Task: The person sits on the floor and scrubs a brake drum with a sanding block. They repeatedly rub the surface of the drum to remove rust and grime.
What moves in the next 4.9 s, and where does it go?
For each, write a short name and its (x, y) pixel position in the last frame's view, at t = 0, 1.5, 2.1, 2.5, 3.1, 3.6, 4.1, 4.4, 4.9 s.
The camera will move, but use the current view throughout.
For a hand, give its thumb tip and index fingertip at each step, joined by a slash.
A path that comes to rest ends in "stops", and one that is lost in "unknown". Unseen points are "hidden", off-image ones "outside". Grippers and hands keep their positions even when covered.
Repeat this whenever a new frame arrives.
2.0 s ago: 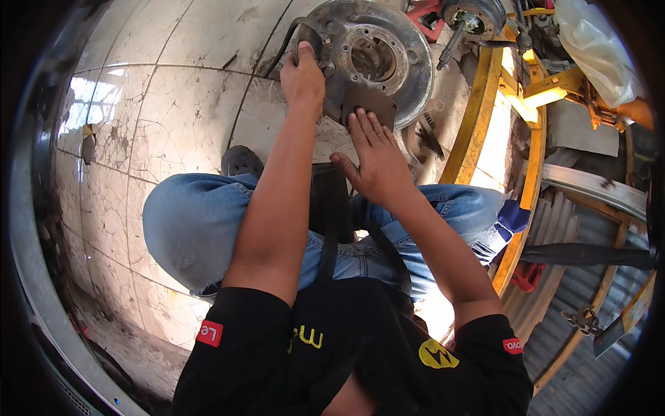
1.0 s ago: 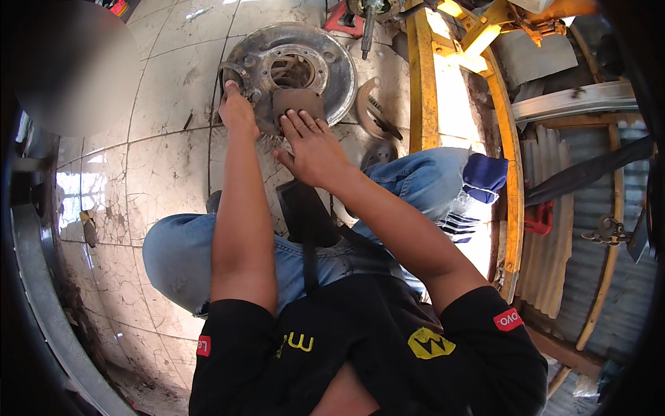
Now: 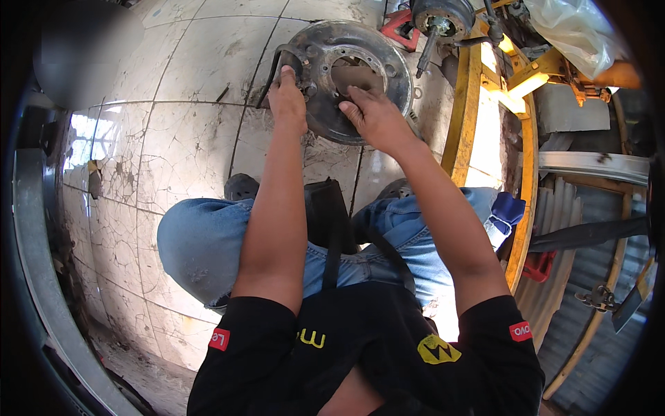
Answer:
brown sandpaper piece: (357, 82) (354, 116) (358, 104) (354, 95) (353, 90) (359, 81) (361, 106) (356, 114) (357, 115)
right hand: (341, 111)/(349, 87) (322, 143)/(349, 102) (323, 143)/(352, 101) (323, 146)/(350, 104) (325, 138)/(352, 101) (336, 115)/(356, 89) (371, 126)/(367, 110) (327, 144)/(350, 105) (333, 139)/(351, 104)

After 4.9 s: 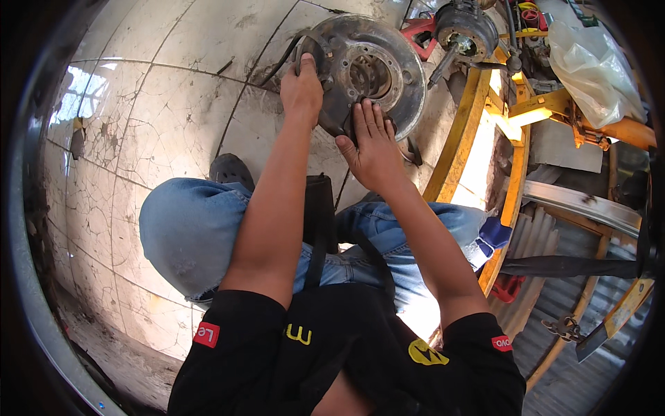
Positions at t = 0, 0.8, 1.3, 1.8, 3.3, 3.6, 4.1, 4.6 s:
brown sandpaper piece: (368, 116) (362, 116) (365, 111) (370, 107) (377, 120) (373, 100) (368, 110) (367, 98)
right hand: (339, 135)/(363, 104) (340, 130)/(365, 98) (336, 127)/(362, 97) (337, 128)/(358, 97) (359, 158)/(373, 118) (343, 136)/(365, 100) (339, 139)/(364, 103) (332, 130)/(358, 98)

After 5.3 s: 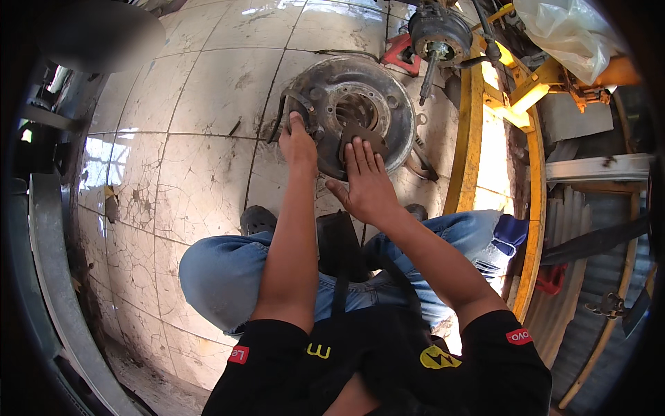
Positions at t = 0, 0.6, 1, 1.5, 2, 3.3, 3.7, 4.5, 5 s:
brown sandpaper piece: (361, 142) (363, 136) (371, 121) (367, 113) (361, 145) (363, 149) (356, 161) (361, 151) (364, 133)
right hand: (332, 175)/(356, 139) (332, 168)/(357, 134) (333, 163)/(358, 130) (357, 145)/(361, 126) (376, 166)/(373, 150) (337, 189)/(352, 154) (342, 197)/(351, 161) (342, 198)/(352, 160) (359, 152)/(360, 127)

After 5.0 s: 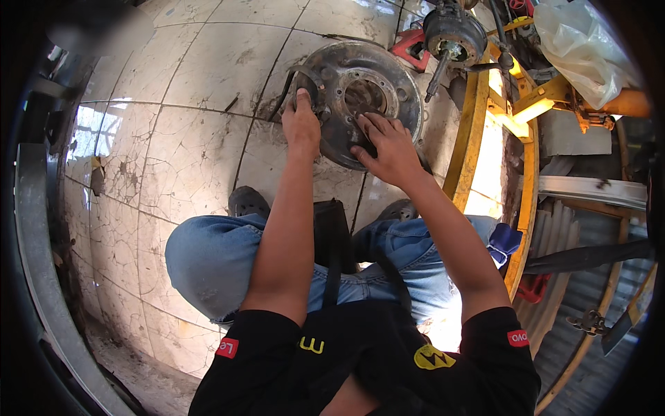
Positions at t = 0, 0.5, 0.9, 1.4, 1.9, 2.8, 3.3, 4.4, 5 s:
brown sandpaper piece: (369, 123) (363, 145) (360, 144) (366, 141) (365, 144) (365, 155) (365, 156) (372, 133) (360, 155)
right hand: (362, 141)/(365, 116) (347, 168)/(354, 140) (345, 171)/(350, 147) (348, 164)/(352, 144) (348, 169)/(351, 147) (344, 193)/(353, 153) (336, 191)/(353, 153) (337, 170)/(361, 135) (330, 191)/(351, 154)

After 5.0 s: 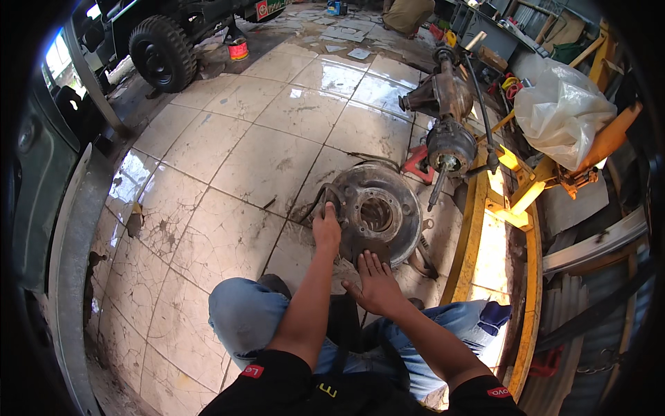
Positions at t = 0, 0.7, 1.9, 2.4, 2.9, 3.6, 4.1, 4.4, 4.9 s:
brown sandpaper piece: (371, 255) (380, 229) (381, 218) (378, 245) (381, 236) (377, 240) (380, 247) (381, 251) (378, 239)
right hand: (345, 282)/(365, 255) (350, 260)/(376, 233) (379, 246)/(381, 220) (362, 267)/(371, 242) (353, 257)/(381, 229) (345, 266)/(375, 235) unknown

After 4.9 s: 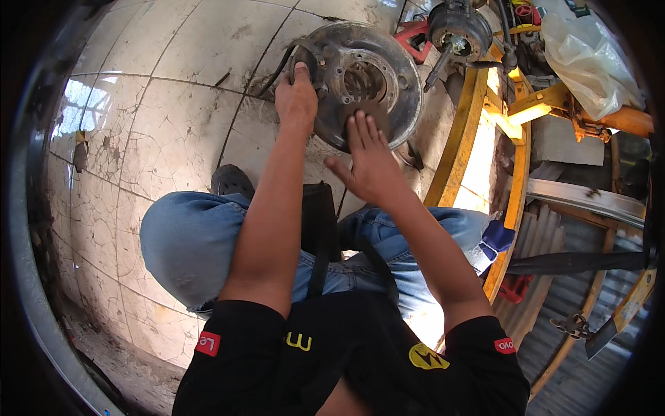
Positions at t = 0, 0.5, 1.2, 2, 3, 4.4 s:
brown sandpaper piece: (365, 118) (360, 132) (367, 104) (360, 130) (367, 109) (383, 96)
right hand: (325, 165)/(355, 121) (331, 181)/(354, 137) (339, 151)/(358, 116) (354, 165)/(349, 137) (330, 140)/(358, 105) (355, 108)/(374, 88)

